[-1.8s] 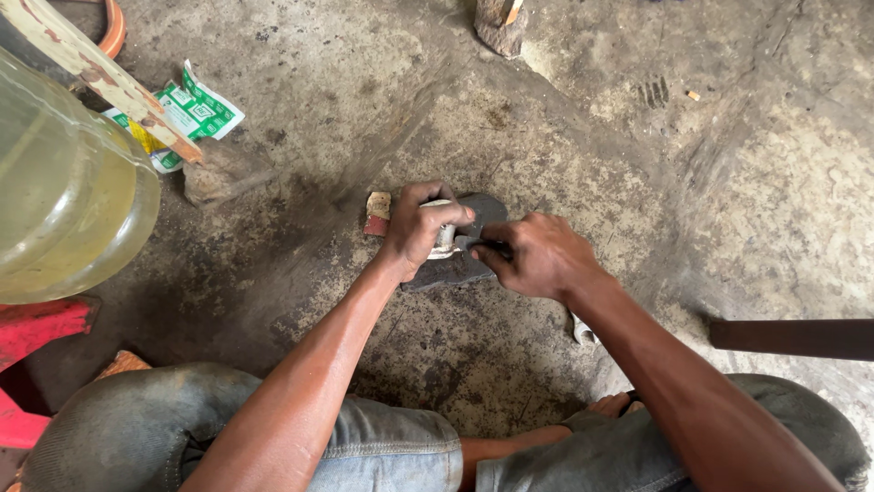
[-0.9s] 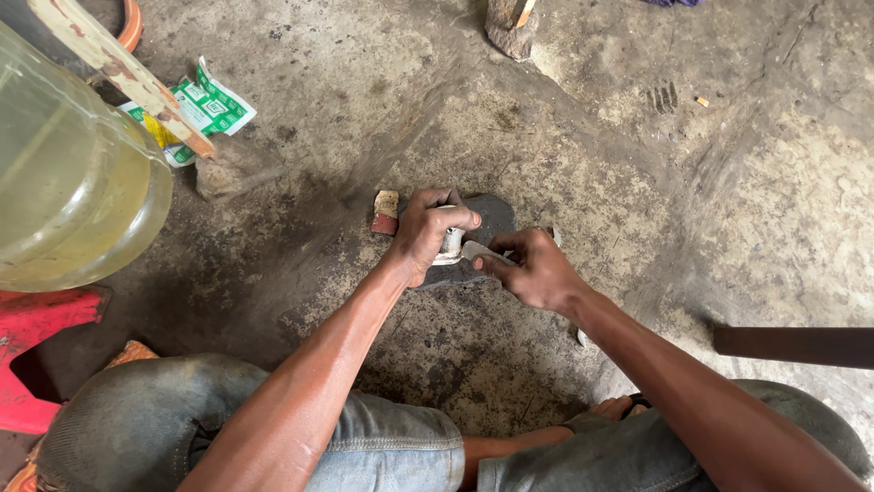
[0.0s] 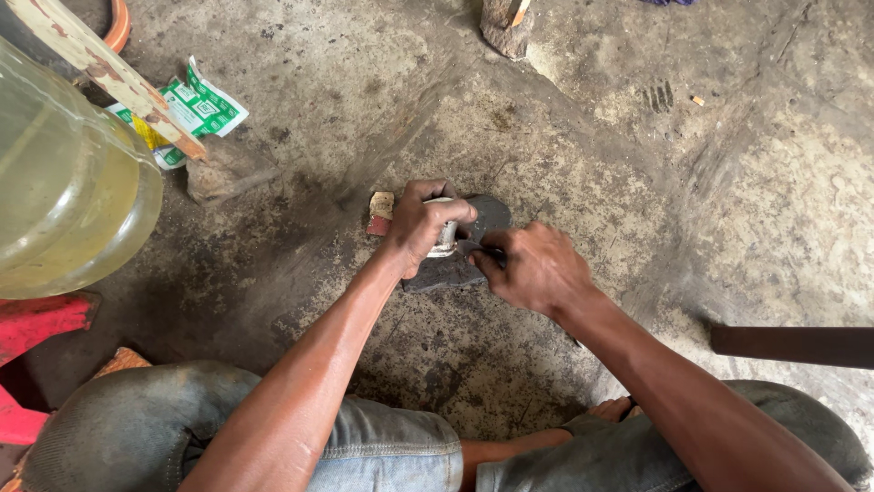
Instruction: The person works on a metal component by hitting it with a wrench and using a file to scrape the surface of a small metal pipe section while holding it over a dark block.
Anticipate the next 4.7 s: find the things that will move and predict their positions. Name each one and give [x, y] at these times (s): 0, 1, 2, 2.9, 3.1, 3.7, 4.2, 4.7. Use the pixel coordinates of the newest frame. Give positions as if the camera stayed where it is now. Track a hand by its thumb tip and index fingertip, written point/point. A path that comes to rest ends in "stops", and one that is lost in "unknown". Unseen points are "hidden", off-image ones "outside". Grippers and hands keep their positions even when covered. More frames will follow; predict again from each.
small flanged metal pipe: [444, 234] [449, 258] [439, 230] [444, 253] [445, 258] [448, 251] [435, 226] [430, 218]
flat metal file blade: [481, 249] [471, 270] [487, 238] [466, 265] [466, 273] [476, 262] [474, 225] [496, 217]
left hand: [467, 214]/[462, 215] [466, 250]/[461, 248] [452, 204]/[452, 211] [462, 231]/[455, 236] [465, 239]/[463, 244] [465, 232]/[459, 230] [443, 194]/[443, 200] [435, 183]/[429, 191]
right hand: [477, 256]/[484, 257] [476, 277]/[474, 274] [487, 246]/[491, 226] [485, 265]/[470, 266] [489, 272]/[471, 271] [481, 265]/[470, 253] [478, 236]/[476, 222] [477, 201]/[469, 193]

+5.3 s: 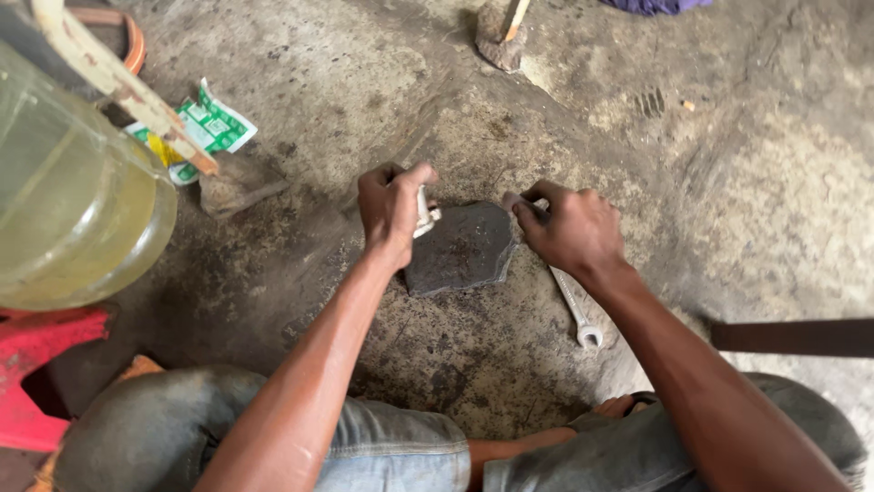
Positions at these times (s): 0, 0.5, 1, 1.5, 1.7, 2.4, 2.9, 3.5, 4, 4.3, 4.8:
small flanged metal pipe: [423, 213] [434, 221] [445, 234] [442, 241] [441, 243] [440, 233] [448, 239] stops
flat metal file blade: [519, 202] [516, 341] stops
open-ended steel wrench: [569, 297] [569, 297] [562, 290] [507, 243] [491, 252] [482, 243] [496, 228] [473, 241] [492, 221] [493, 221] [473, 239]
left hand: [427, 181]/[421, 187] [445, 193]/[432, 207] [450, 238]/[436, 214] [431, 250]/[430, 220] [428, 252]/[424, 217] [444, 247]/[431, 216] [452, 253]/[431, 225] [454, 247]/[433, 220] [454, 250]/[445, 222] [449, 255]/[442, 220] [455, 250]/[446, 226]
right hand: [520, 211]/[527, 207] [552, 296]/[563, 291] [555, 287]/[563, 279] [504, 246]/[500, 250] [493, 256]/[497, 261] [488, 257]/[490, 240] [497, 238]/[492, 228] [476, 252]/[480, 264] [496, 230]/[484, 239] [490, 230]/[483, 244] [477, 248]/[473, 274]

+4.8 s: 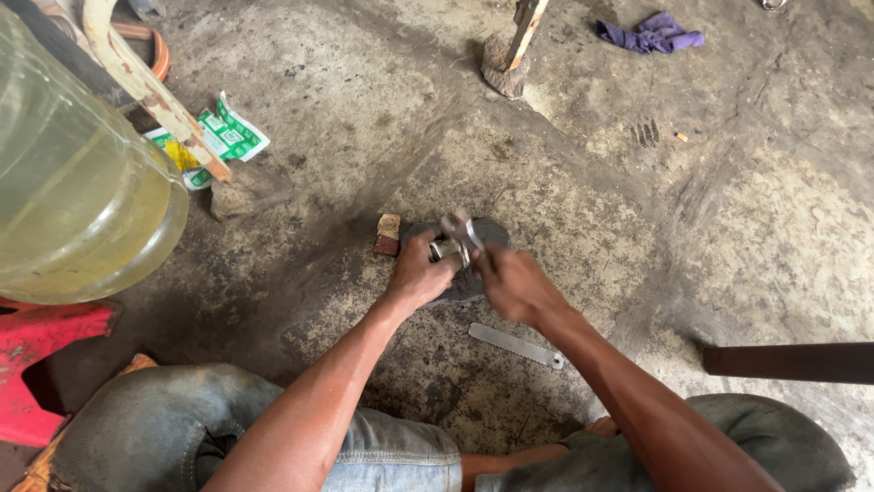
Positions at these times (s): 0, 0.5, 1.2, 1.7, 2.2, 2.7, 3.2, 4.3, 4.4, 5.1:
open-ended steel wrench: [477, 246] [479, 247] [481, 244] [484, 246] [502, 224] [489, 247] [484, 247] [496, 232] [489, 254] [492, 247]
left hand: [458, 258]/[449, 235] [453, 259]/[441, 234] [458, 262]/[448, 232] [456, 264]/[455, 233] [459, 267]/[456, 242] [459, 266]/[453, 239] [459, 262]/[456, 235] [458, 267]/[456, 238] [461, 267]/[454, 240] [448, 256]/[427, 236]
right hand: [480, 255]/[475, 281] [479, 254]/[485, 283] [483, 253]/[490, 279] [486, 252]/[489, 274] [498, 233]/[495, 258] [489, 252]/[500, 278] [485, 250]/[491, 273] [499, 241]/[499, 268] [490, 261]/[494, 282] [494, 256]/[491, 279]

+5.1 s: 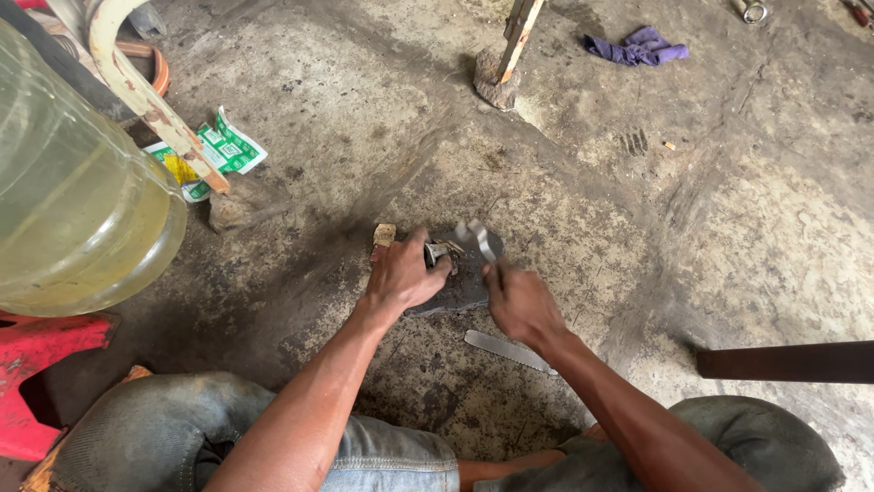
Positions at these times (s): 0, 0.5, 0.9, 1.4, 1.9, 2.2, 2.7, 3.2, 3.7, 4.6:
small flanged metal pipe: [438, 251] [438, 252] [443, 258] [450, 265] [443, 245] [443, 242] [452, 263] [451, 263] [450, 264] [415, 216]
open-ended steel wrench: [488, 254] [503, 239] [521, 235] [514, 245] [514, 243] [510, 238] [501, 231] [491, 244] [488, 231] [498, 269]
left hand: [445, 264]/[424, 245] [443, 264]/[424, 247] [434, 245]/[433, 262] [447, 287]/[438, 265] [428, 219]/[429, 240] [444, 237]/[421, 226] [426, 273]/[437, 257] [444, 278]/[438, 262] [445, 280]/[436, 263] [425, 233]/[417, 224]
right hand: [489, 263]/[487, 286] [499, 252]/[495, 276] [505, 247]/[504, 263] [495, 255]/[497, 261] [501, 251]/[500, 263] [501, 246]/[500, 266] [496, 247]/[499, 260] [494, 261]/[497, 260] [497, 242]/[499, 263] [513, 264]/[514, 250]

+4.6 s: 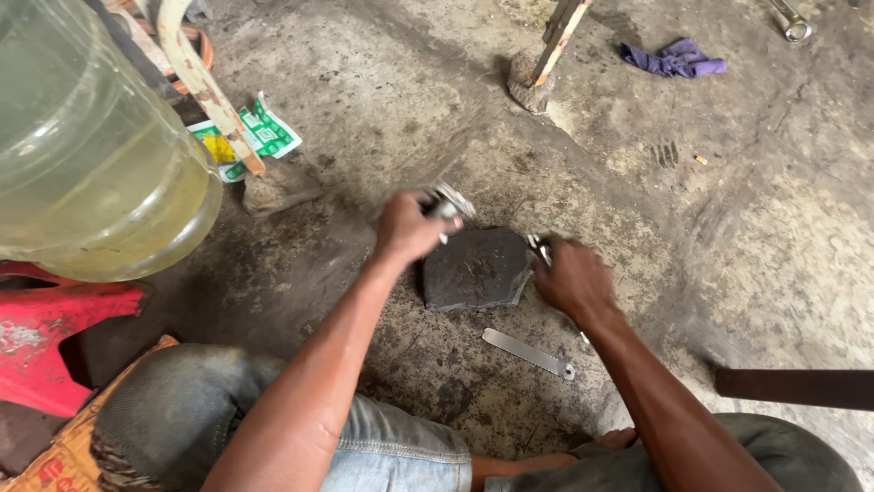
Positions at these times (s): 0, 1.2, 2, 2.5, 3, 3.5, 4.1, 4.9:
small flanged metal pipe: [448, 208] [483, 256] [485, 253] [486, 254] [482, 252] [486, 250] [486, 255] [504, 247]
open-ended steel wrench: [546, 260] [578, 298] stops
red and tan sandpaper piece: hidden [549, 239] [504, 281] [504, 275] [501, 265] [501, 264] [500, 267] [548, 273]
left hand: [457, 225]/[449, 215] [465, 282]/[471, 228] [472, 277]/[479, 242] [478, 277]/[482, 243] [490, 278]/[486, 244] [474, 272]/[488, 243] [473, 273]/[486, 244] [499, 268]/[510, 229]
right hand: [541, 262]/[543, 249] [543, 264]/[532, 251] [491, 274]/[508, 257] [512, 264]/[511, 261] [500, 257]/[506, 257] [503, 249]/[512, 245] [505, 245]/[510, 245] [551, 247]/[547, 249]

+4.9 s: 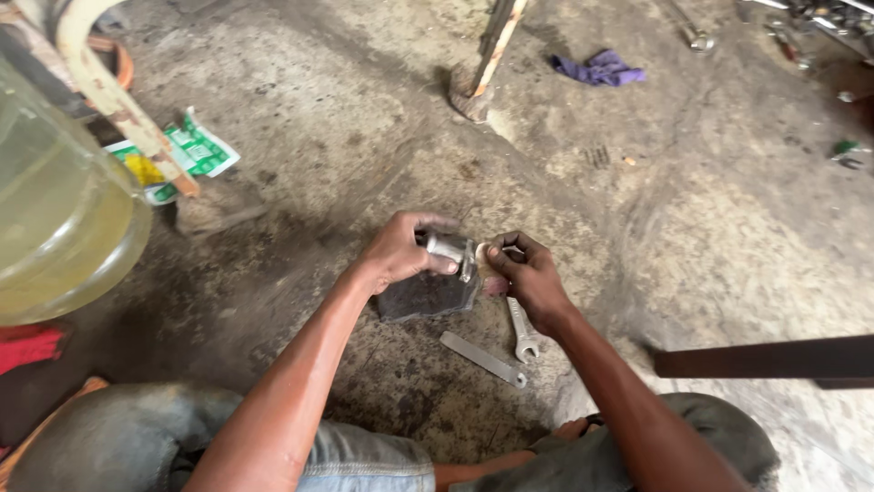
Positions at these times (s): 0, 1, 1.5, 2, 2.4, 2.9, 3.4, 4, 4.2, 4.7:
small flanged metal pipe: [449, 250] [431, 244] stops
left hand: [446, 271]/[454, 231] [433, 206]/[435, 232] [423, 205]/[433, 222] [414, 207]/[428, 224] [417, 206]/[436, 231] stops
right hand: [493, 247]/[489, 249] [455, 258]/[448, 250] [459, 255]/[449, 250] [460, 239]/[464, 249] [449, 249]/[454, 258] [452, 254]/[456, 259] [456, 257]/[455, 254] [460, 255]/[457, 255] [462, 254]/[460, 256] [453, 257]/[452, 260]

